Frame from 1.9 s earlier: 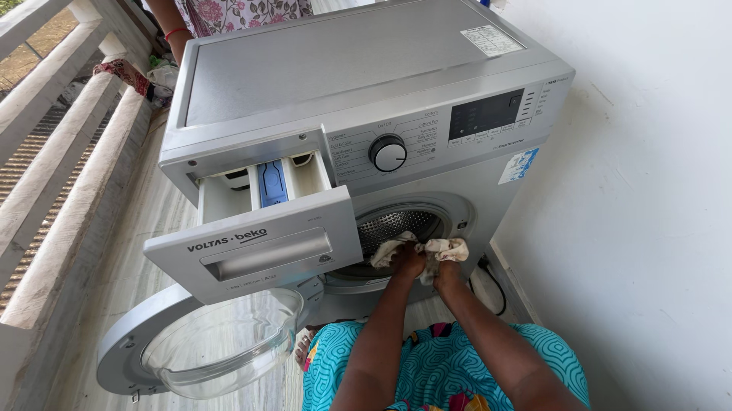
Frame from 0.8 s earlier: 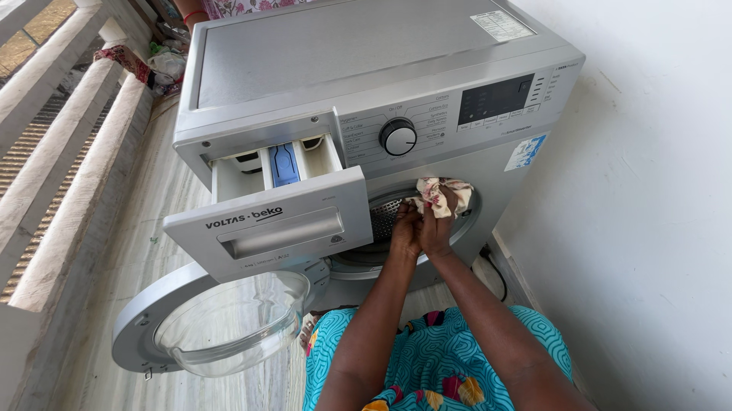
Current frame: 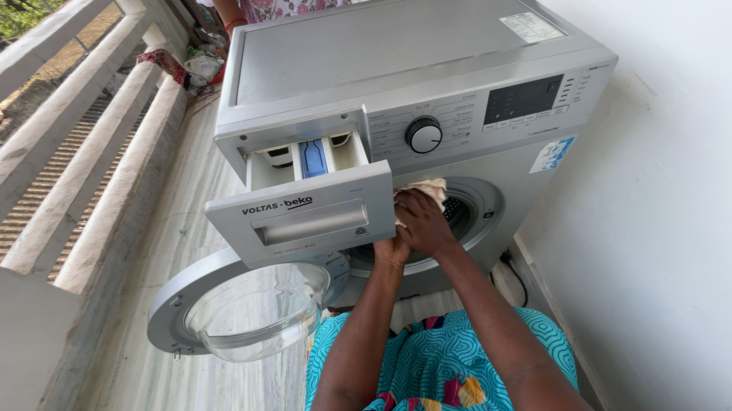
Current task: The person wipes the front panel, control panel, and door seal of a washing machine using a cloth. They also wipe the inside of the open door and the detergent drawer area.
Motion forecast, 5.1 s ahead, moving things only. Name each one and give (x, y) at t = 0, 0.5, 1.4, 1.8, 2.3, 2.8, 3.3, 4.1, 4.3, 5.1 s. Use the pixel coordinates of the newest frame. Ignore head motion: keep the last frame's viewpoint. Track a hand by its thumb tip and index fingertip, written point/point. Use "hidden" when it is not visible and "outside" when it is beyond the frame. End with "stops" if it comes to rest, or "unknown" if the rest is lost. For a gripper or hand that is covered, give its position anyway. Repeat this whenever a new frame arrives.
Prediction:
cream floral cloth: (426, 190) (480, 209) (480, 218) (495, 220) (419, 272) (350, 277) (413, 253) (483, 193) (454, 195) (421, 207)
left hand: (381, 208)/(392, 199) (460, 213)/(456, 199) (463, 213)/(459, 199) (464, 221)/(461, 204) (407, 264)/(402, 263) (369, 280)/(371, 265) (421, 265)/(414, 266) (447, 209)/(449, 196) (410, 206)/(424, 199) (393, 211)/(406, 202)
right hand: (398, 224)/(394, 208) (459, 218)/(481, 202) (484, 213)/(495, 211) (480, 221)/(500, 213) (380, 261)/(374, 259) (356, 255)/(345, 259) (417, 251)/(403, 250) (450, 197)/(463, 182) (410, 212)/(424, 191) (405, 226)/(407, 212)

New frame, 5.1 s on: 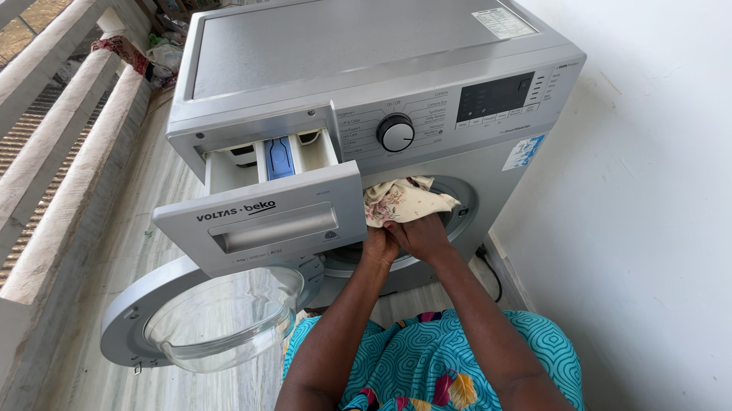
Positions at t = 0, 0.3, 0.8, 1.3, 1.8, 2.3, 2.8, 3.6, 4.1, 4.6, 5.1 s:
cream floral cloth: (403, 202) (454, 195) (468, 220) (457, 223) (443, 195) (389, 212) (394, 204) (463, 191) (443, 197) (458, 216) (428, 242)
left hand: (374, 207)/(388, 197) (428, 205)/(429, 197) (447, 230)/(445, 217) (449, 227)/(449, 215) (408, 203)/(414, 194) (325, 247)/(353, 217) (353, 214)/(370, 205) (436, 201)/(430, 192) (441, 207)/(445, 197) (445, 233)/(440, 225) (417, 256)/(412, 254)
right hand: (386, 222)/(389, 208) (455, 193)/(452, 188) (468, 216)/(472, 211) (460, 222)/(451, 213) (426, 198)/(435, 189) (324, 261)/(349, 261) (353, 241)/(363, 212) (460, 189)/(474, 182) (437, 221)/(438, 199) (454, 226)/(468, 212) (436, 232)/(429, 240)

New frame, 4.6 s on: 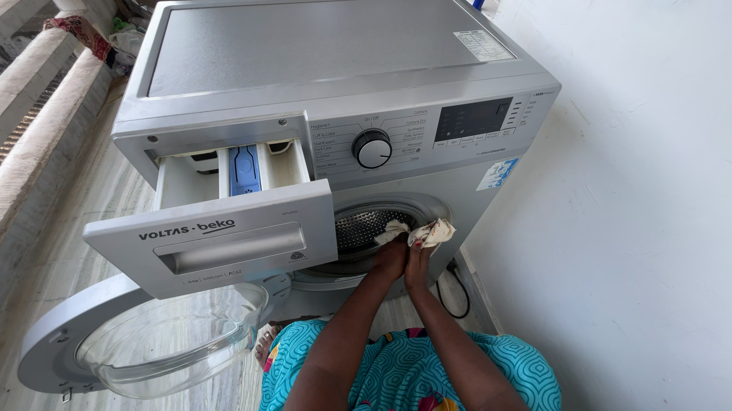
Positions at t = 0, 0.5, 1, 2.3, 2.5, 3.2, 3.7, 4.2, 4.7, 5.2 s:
cream floral cloth: (424, 233) (394, 257) (413, 249) (335, 259) (332, 257) (394, 208) (431, 240) (356, 279) (301, 283) (352, 281)
left hand: (411, 250)/(406, 242) (383, 272)/(378, 269) (404, 250)/(404, 245) (286, 261)/(315, 239) (296, 250)/(315, 241) (383, 217)/(384, 204) (418, 245)/(410, 221) (344, 284)/(342, 276) (319, 279)/(319, 270) (337, 264)/(334, 253)
right hand: (420, 243)/(434, 229) (402, 247)/(395, 255) (431, 235)/(426, 234) (276, 284)/(293, 258) (277, 289)/(286, 264) (381, 226)/(384, 204) (422, 248)/(419, 236) (321, 279)/(317, 277) (296, 288)/(296, 282) (329, 283)/(331, 285)

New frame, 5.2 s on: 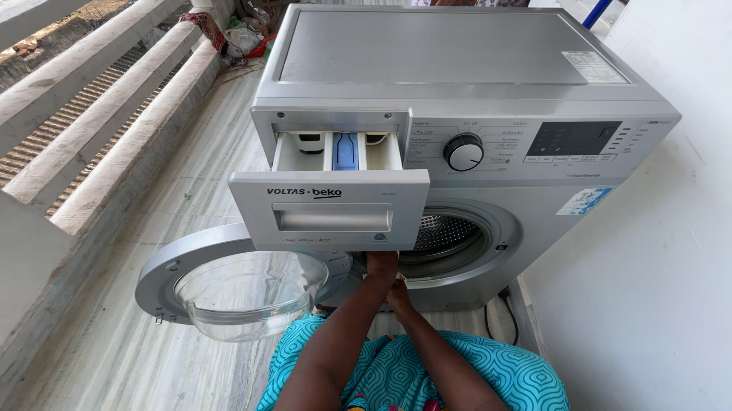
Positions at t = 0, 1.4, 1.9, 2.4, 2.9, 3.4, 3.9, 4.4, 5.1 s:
cream floral cloth: (399, 279) (442, 208) (370, 244) (479, 218) (480, 248) (480, 243) (448, 209) (344, 255) (460, 219)
left hand: (387, 260)/(385, 249) (397, 214)/(409, 211) (395, 219)/(406, 216) (458, 220)/(457, 211) (452, 246)/(452, 238) (460, 224)/(465, 217) (398, 207)/(409, 203) (357, 237)/(373, 232) (448, 222)/(448, 216)
right hand: (377, 277)/(378, 280) (393, 230)/(410, 204) (384, 238)/(388, 225) (482, 228)/(496, 214) (492, 243)/(494, 240) (504, 236)/(495, 229) (423, 226)/(442, 205) (352, 255)/(356, 246) (457, 238)/(471, 210)

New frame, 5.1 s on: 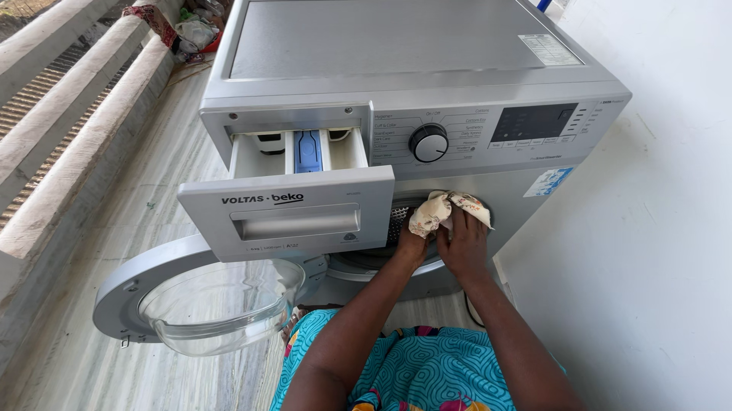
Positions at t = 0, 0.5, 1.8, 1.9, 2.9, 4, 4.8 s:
cream floral cloth: (444, 210) (421, 204) (470, 231) (470, 241) (335, 269) (422, 203) (441, 199)
left hand: (431, 213)/(432, 207) (391, 205)/(404, 201) (466, 235)/(452, 217) (465, 245)/(449, 226) (372, 254)/(368, 248) (342, 229)/(353, 227) (418, 235)/(407, 211)
right hand: (441, 228)/(454, 200) (405, 223)/(405, 201) (437, 245)/(450, 228) (430, 255)/(438, 244) (328, 275)/(323, 275) (389, 216)/(398, 200) (443, 203)/(444, 195)

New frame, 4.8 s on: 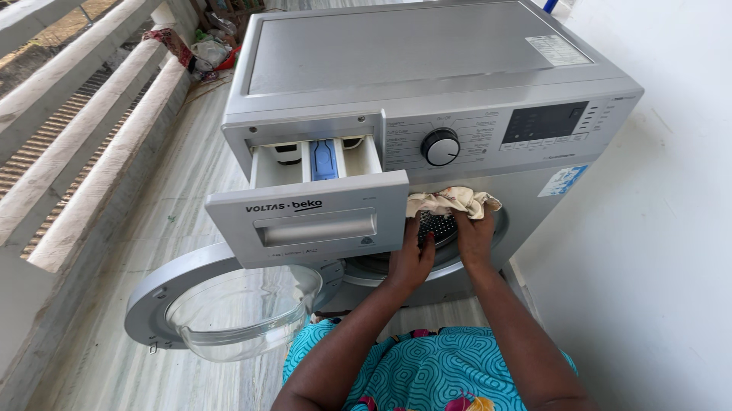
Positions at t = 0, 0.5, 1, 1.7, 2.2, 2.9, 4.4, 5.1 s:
cream floral cloth: (453, 202) (542, 188) (442, 191) (503, 149) (558, 150) (498, 198) (422, 210) (425, 209)
left hand: (432, 238)/(420, 214) (473, 243)/(467, 226) (388, 243)/(388, 227) (435, 215)/(450, 198) (440, 203)/(472, 198) (449, 231)/(454, 212) (361, 233)/(377, 225) (396, 221)/(405, 214)
right hand: (456, 206)/(456, 198) (537, 204)/(564, 189) (450, 192)/(460, 182) (480, 166)/(509, 132) (540, 155)/(586, 135) (484, 218)/(508, 193) (364, 241)/(384, 213) (414, 233)/(420, 211)

